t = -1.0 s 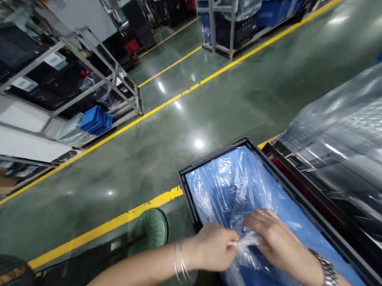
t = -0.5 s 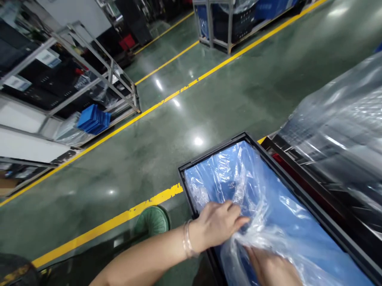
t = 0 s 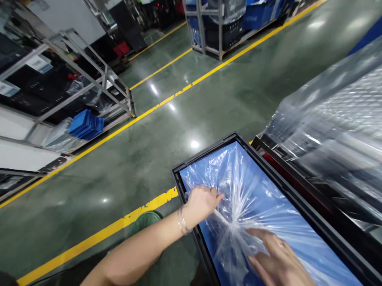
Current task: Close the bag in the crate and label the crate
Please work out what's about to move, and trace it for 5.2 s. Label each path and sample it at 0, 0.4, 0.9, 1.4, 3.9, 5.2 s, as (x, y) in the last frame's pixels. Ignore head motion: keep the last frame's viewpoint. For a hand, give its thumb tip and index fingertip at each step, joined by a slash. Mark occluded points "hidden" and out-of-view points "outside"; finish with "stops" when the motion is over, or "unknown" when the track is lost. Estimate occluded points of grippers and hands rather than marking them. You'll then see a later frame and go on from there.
clear plastic liner bag: (236, 222) (234, 212) (233, 212) (240, 209) (249, 225) (249, 225)
left hand: (216, 199)/(208, 198) (231, 248)/(227, 247) (225, 226)/(225, 225) (213, 217)/(221, 221) unknown

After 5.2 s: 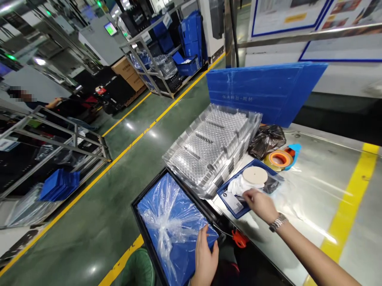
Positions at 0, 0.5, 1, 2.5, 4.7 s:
white label card: (232, 200) hidden hidden (167, 251) (216, 260)
left hand: (209, 241)/(207, 226) (210, 246)/(207, 231) (211, 244)/(207, 228) (179, 243)/(183, 235) (208, 256)/(203, 238)

